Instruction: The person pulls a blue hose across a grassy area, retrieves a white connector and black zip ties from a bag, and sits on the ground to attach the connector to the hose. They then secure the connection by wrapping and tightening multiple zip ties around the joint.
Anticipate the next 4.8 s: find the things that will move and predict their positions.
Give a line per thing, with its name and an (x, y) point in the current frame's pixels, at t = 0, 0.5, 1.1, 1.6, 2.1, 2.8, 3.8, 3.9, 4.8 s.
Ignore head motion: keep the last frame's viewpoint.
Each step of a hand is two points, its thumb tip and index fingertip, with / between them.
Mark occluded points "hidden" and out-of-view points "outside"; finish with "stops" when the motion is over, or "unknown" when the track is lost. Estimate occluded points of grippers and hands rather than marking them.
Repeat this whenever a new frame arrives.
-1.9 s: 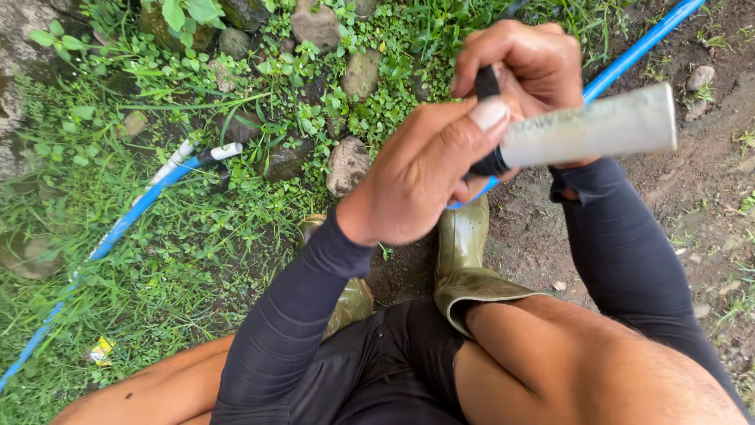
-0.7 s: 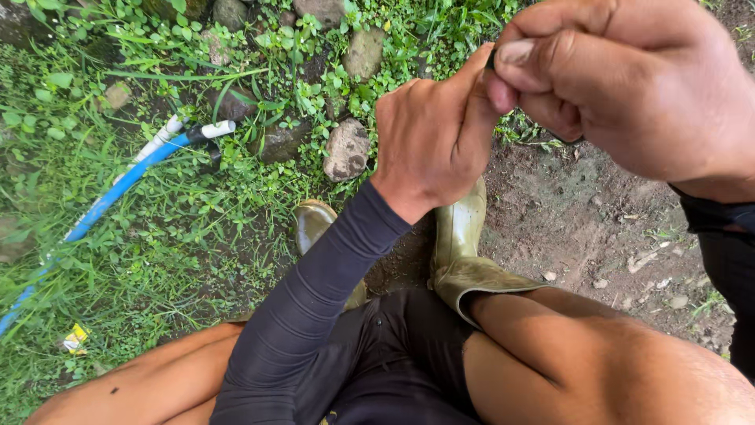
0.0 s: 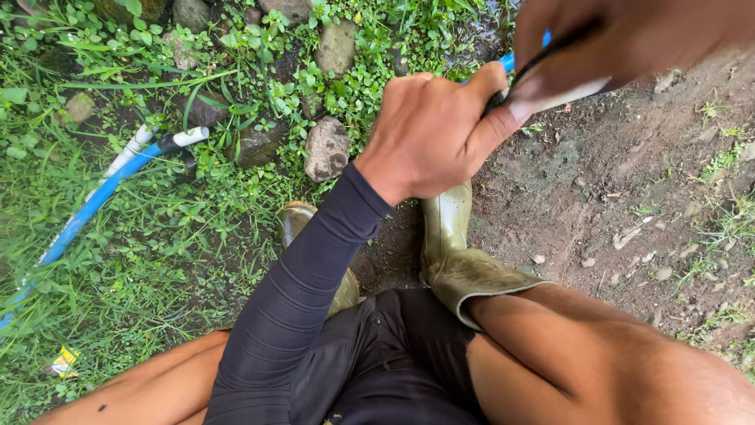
blue hose: (508, 61) (465, 140) (447, 127) hidden hidden (455, 131) (481, 103) (475, 113) (519, 61)
white pipe connector: (572, 94) (528, 40) outside hidden hidden (530, 57) hidden hidden (531, 120)
black rubber strip: (519, 78) (437, 56) (443, 68) (467, 85) (468, 72) (456, 107) (482, 81) (474, 84) (517, 132)
left hand: (527, 108)/(492, 95) (462, 56)/(464, 108) outside/(400, 70) (519, 104)/(490, 108) (506, 112)/(463, 124) (468, 57)/(456, 123) (456, 64)/(465, 77) (456, 76)/(464, 72) (495, 156)/(480, 99)
right hand: (507, 79)/(514, 86) (464, 27)/(455, 38) (486, 94)/(489, 108) (489, 94)/(494, 143) (473, 14)/(478, 52) (477, 55)/(462, 49) (472, 23)/(480, 72) (472, 5)/(479, 61) (519, 165)/(554, 109)

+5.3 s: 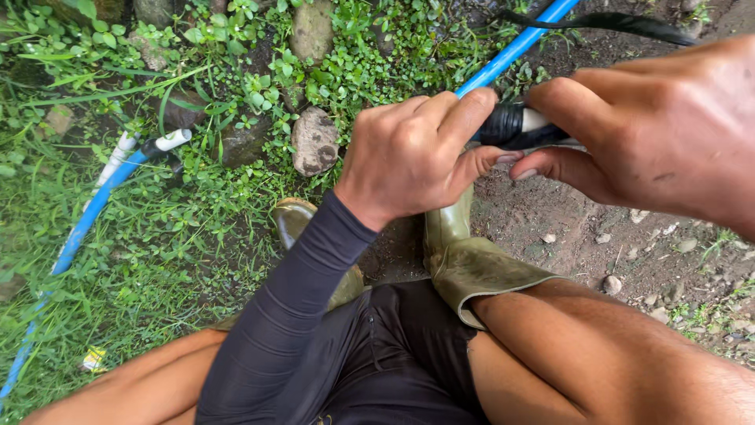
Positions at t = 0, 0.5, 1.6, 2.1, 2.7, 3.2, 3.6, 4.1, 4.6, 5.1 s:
blue hose: (498, 64) (486, 80) (583, 50) outside (462, 137) (468, 122) (451, 139) (478, 148) (422, 163) (420, 133)
white pipe connector: (537, 119) (572, 151) (643, 65) (579, 82) (529, 96) (502, 71) (524, 90) (513, 71) (452, 4) hidden
black rubber strip: (519, 131) (513, 100) (524, 101) (521, 141) (493, 91) (473, 66) (493, 77) (465, 69) (436, 62) (444, 104)
left hand: (509, 148)/(492, 89) (523, 179)/(491, 123) (536, 165)/(462, 149) (529, 142)/(493, 128) (483, 145)/(470, 128) (471, 113)/(456, 54) (498, 138)/(446, 119) (464, 100)/(428, 123) (362, 40)/(367, 100) (471, 125)/(447, 80)
right hand: (541, 170)/(556, 106) (529, 112)/(512, 80) (480, 83)/(486, 99) (566, 123)/(563, 164) (532, 33)/(541, 47) (513, 3)/(512, 44) (504, 27)/(500, 46) unknown

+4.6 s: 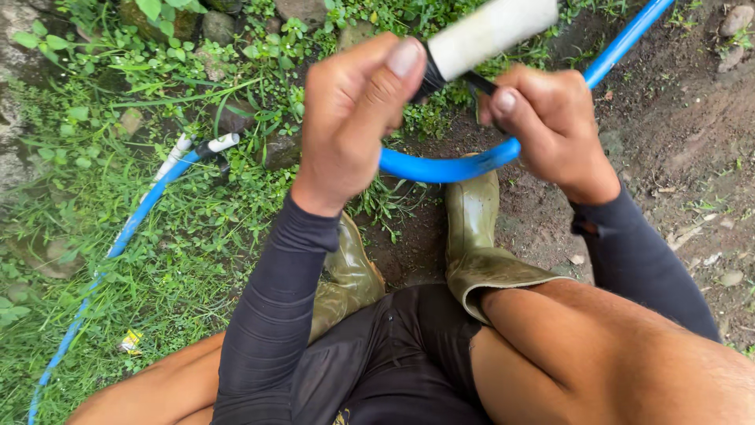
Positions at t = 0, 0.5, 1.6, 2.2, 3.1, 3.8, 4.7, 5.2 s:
blue hose: (454, 170) (453, 144) (504, 152) (482, 174) (503, 140) (510, 155) (484, 187) (500, 170)
white pipe connector: (490, 31) hidden (524, 99) (517, 89) (501, 92) (518, 95) (436, 21) (498, 62)
black rubber strip: (472, 81) (477, 117) (483, 81) (499, 145) (487, 97) (475, 96) (475, 60) (447, 97)
left hand: (407, 60)/(407, 112) (502, 138)/(481, 97) (491, 108)/(448, 127) (470, 94)/(456, 118) (492, 124)/(468, 86) (503, 115)/(467, 127) (405, 39)/(410, 99) (483, 88)/(457, 102)
right hand: (492, 102)/(489, 121) (486, 77)/(488, 108) (483, 73)/(477, 70) (525, 114)/(512, 127) (513, 30)/(514, 67) (565, 53)/(568, 58) (531, 103)/(525, 106) (531, 105)/(526, 82)

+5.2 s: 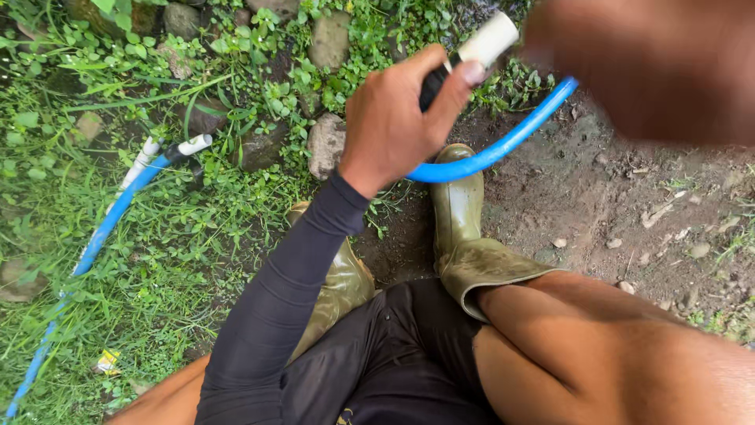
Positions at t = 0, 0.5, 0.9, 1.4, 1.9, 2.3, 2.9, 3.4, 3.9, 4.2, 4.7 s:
blue hose: (490, 156) (499, 121) (493, 170) (483, 154) (505, 137) (500, 152) (495, 137) (613, 4) (363, 185) (522, 97) (467, 175)
white pipe connector: (484, 45) (502, 76) (506, 55) (468, 42) (504, 106) (490, 60) (498, 79) (499, 123) (487, 128) (500, 140) (467, 72)
black rubber strip: (436, 83) (458, 76) (473, 92) (493, 116) (486, 88) (453, 68) (482, 82) (481, 126) (479, 91) (487, 139) (448, 97)
left hand: (471, 73)/(443, 89) (491, 108)/(447, 116) (477, 74)/(470, 111) (448, 57)/(439, 85) (483, 134)/(478, 103) (469, 97)/(463, 68) (486, 111)/(479, 72) (472, 152)/(473, 115) (454, 164)/(454, 142) (469, 167)/(466, 152) (442, 138)/(446, 70)
right hand: (524, 87)/(518, 63) (442, 39)/(430, 38) (483, 44)/(469, 37) (541, 188)/(555, 182) (459, 40)/(468, 43) (459, 42)/(458, 54) (509, 89)/(524, 83) (509, 102)/(496, 106) (462, 122)/(464, 105) (472, 121)/(475, 108) (469, 87)/(452, 70)

